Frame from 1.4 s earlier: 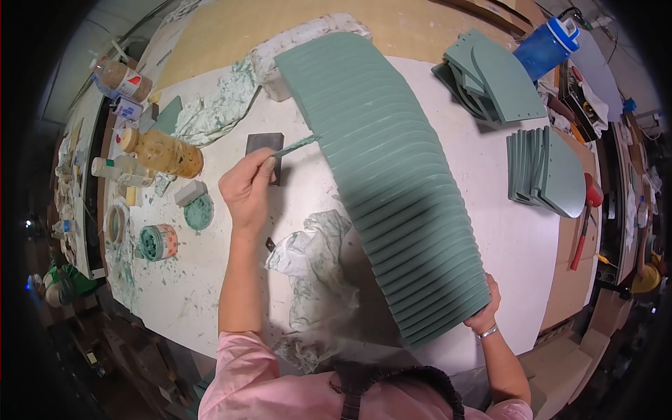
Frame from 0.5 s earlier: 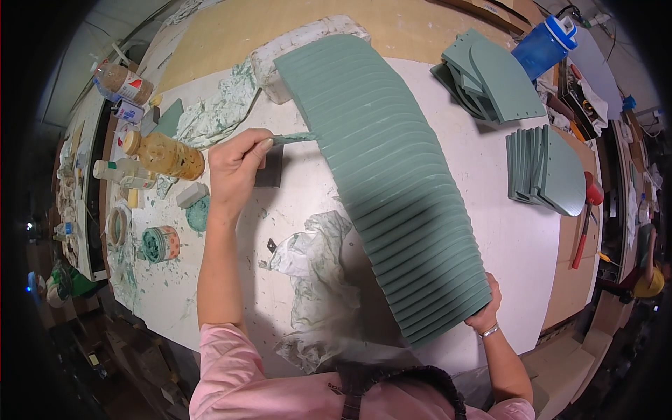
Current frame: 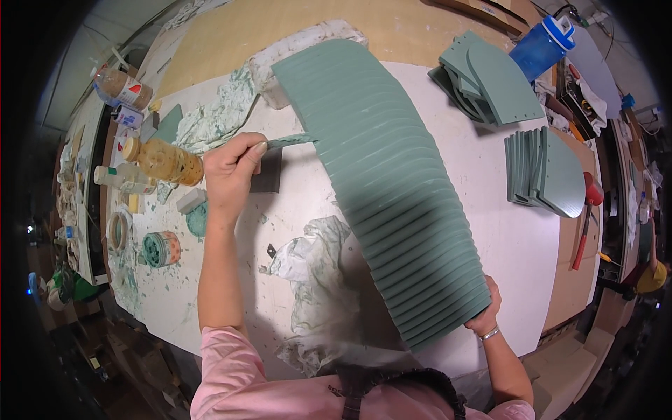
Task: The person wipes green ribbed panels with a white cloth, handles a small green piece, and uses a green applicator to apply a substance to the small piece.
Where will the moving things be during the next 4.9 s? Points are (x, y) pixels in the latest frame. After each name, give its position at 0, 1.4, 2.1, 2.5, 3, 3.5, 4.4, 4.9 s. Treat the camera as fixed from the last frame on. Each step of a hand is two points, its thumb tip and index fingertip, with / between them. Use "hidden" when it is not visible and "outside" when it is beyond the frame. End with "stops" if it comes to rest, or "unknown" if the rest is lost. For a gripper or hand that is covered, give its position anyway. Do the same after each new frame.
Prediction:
green-coated applicator blade: (288, 141) (310, 68) (317, 73) (307, 75) (304, 68) (304, 65) (331, 87) (328, 88)
left hand: (264, 145)/(266, 146) (289, 68)/(289, 65) (294, 69)/(293, 67) (290, 75)/(289, 72) (283, 70)/(282, 66) (287, 64)/(285, 62) (309, 86)/(308, 82) (305, 89)/(305, 84)

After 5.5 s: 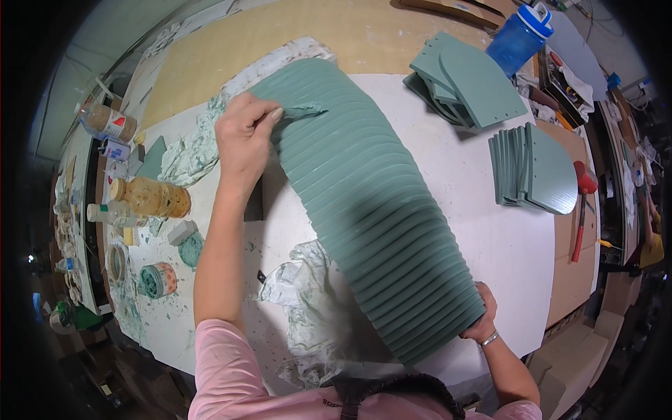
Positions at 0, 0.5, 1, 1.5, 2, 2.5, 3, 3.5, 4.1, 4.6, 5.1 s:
long stack of green panels: (369, 207) (367, 207) (368, 207) (366, 208) (371, 206) (374, 207) (376, 206) (378, 205) (384, 202) (381, 203) (379, 204)
green-coated applicator blade: (300, 110) (293, 118) (307, 106) (281, 126) (265, 132) (255, 149) (256, 145) (234, 126) (245, 126) (246, 129) (270, 93)
left hand: (278, 115)/(277, 110) (273, 120)/(272, 115) (282, 111)/(281, 106) (257, 127)/(256, 125) (238, 141)/(239, 138) (233, 159)/(232, 157) (234, 153)/(233, 148) (214, 142)/(216, 142) (226, 140)/(230, 144) (227, 140)/(231, 144) (247, 94)/(246, 95)

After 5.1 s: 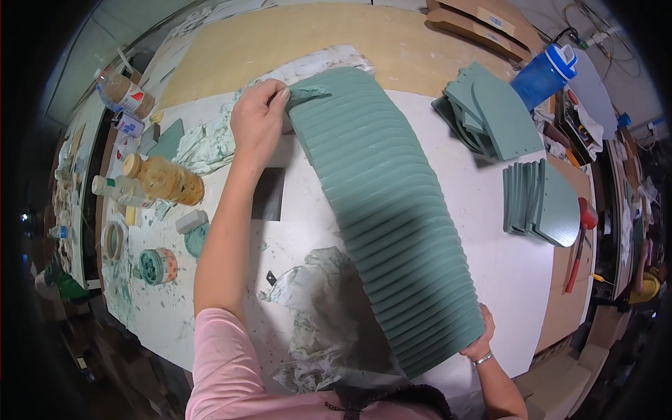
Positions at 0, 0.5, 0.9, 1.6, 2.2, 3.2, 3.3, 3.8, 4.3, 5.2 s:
long stack of green panels: (391, 219) (387, 220) (376, 220) (396, 217) (389, 236) (408, 271) (417, 274) (415, 276) (415, 279) (407, 278)
green-coated applicator blade: (307, 94) (300, 93) (281, 144) (169, 240) (201, 262) stops
stained white cloth: (313, 307) (313, 307) (313, 307) (313, 307) (319, 319) (401, 306) (387, 321) (415, 285) (426, 302) (330, 398)
left hand: (285, 92)/(283, 93) (277, 91)/(277, 96) (254, 151)/(259, 153) (166, 247)/(169, 244) (310, 323)/(304, 295) (431, 310)/(447, 289) (415, 325)/(430, 309) (429, 317)/(441, 311) (440, 327)/(464, 306) (316, 401)/(298, 370)
right hand: (451, 346)/(471, 311) (447, 346)/(469, 310) (450, 343)/(467, 309) (456, 336)/(473, 302) (454, 331)/(473, 296) (438, 337)/(462, 289) (440, 337)/(465, 285) (433, 337)/(460, 281) (438, 340)/(456, 283) (431, 333)/(458, 279)

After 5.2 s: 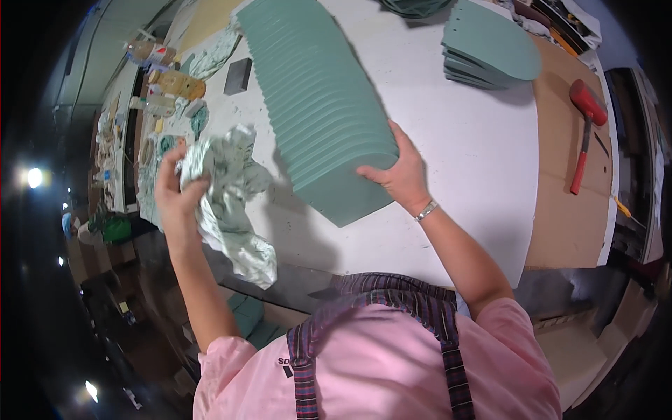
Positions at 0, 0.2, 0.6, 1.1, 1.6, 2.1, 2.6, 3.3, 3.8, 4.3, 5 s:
long stack of green panels: (320, 107) (323, 106) (318, 103) (317, 95) (314, 91) (323, 88) (327, 86) (315, 89) (312, 86) (319, 82) (312, 86)
stained white cloth: (229, 194) (283, 135) (256, 97) (300, 89) (270, 83) (271, 69) (268, 82) (265, 52) (269, 45) (265, 75) (260, 55)
left hand: (209, 180)/(201, 146) (274, 115)/(262, 83) (249, 110)/(257, 72) (286, 120)/(320, 97) (291, 59)/(290, 47) (314, 58)/(313, 50) (296, 60)/(298, 51) (280, 38)/(288, 21) (280, 38)/(292, 26) (272, 48)/(282, 41) (299, 31)/(307, 24)
right hand: (357, 171)/(392, 123) (358, 171)/(391, 123) (349, 172)/(388, 106) (343, 178)/(382, 108) (343, 180)/(384, 108) (340, 181)/(381, 109) (344, 181)/(385, 109) (344, 181)/(382, 110) (343, 181)/(381, 110) (347, 184)/(385, 112) (347, 185)/(385, 112)

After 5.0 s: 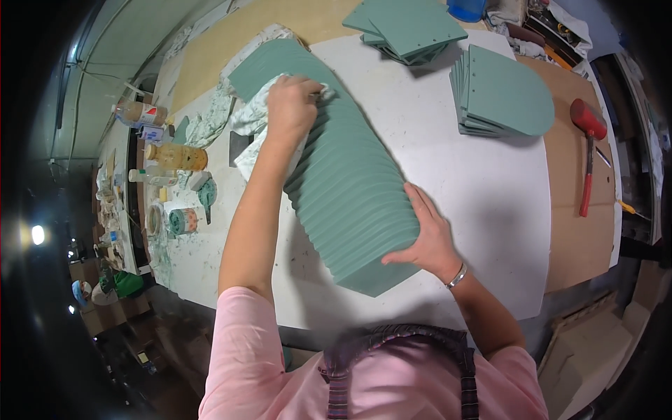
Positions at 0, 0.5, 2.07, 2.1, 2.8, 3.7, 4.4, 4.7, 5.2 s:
long stack of green panels: (331, 163) (332, 159) (339, 160) (336, 162) (332, 171) (337, 170) (335, 178) (333, 178) (338, 180)
stained white cloth: (265, 121) (258, 139) (272, 151) (261, 165) (243, 206) (308, 209) (311, 210) (317, 205) (335, 226)
left hand: (305, 96)/(312, 87) (270, 110)/(277, 103) (289, 190)/(298, 176) (274, 201)/(282, 189) (219, 212)/(219, 198) (315, 192)/(317, 181) (367, 217)/(367, 199) (365, 215)/(371, 207) (350, 215)/(352, 198)
right hand: (381, 261)/(409, 184) (383, 260)/(412, 184) (391, 258)/(417, 183) (388, 258)/(414, 183) (385, 254)/(412, 181) (373, 252)/(397, 170) (368, 253)/(393, 171) stops

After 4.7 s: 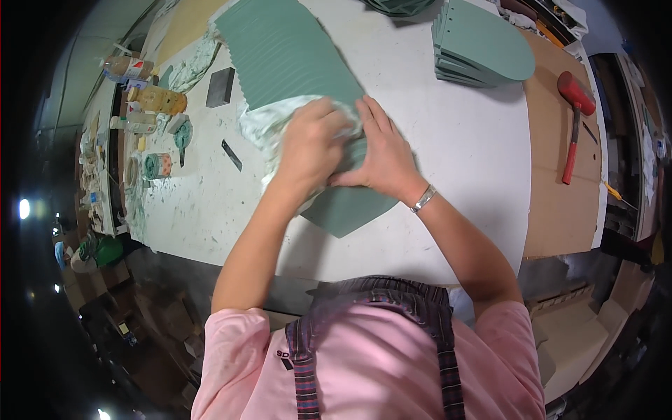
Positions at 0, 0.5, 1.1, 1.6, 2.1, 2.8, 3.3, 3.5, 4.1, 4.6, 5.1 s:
long stack of green panels: (302, 105) (308, 107) (307, 115) (304, 116) (304, 100) (296, 94) (301, 89) (304, 87) (297, 83) stops
stained white cloth: (284, 128) (300, 148) (267, 169) (251, 175) (257, 118) (254, 70) (258, 61) (250, 73) (264, 45) (248, 39) (239, 53)
left hand: (332, 142)/(338, 132) (316, 138)/(319, 121) (283, 186)/(302, 170) (251, 204)/(272, 195) (268, 108)/(279, 89) (288, 40)/(302, 28) (271, 44)/(278, 32) (265, 53)/(271, 44) (291, 21)/(300, 10) (267, 18)/(275, 8) (253, 32)/(256, 24)
right hand: (332, 184)/(363, 102) (332, 183)/(363, 102) (337, 176)/(367, 99) (353, 150)/(376, 112) (357, 157)/(371, 117) (353, 158)/(367, 117) (354, 166)/(366, 122) (358, 168)/(371, 124) (352, 168)/(366, 125) (355, 168)/(369, 124) (360, 167)/(375, 123)

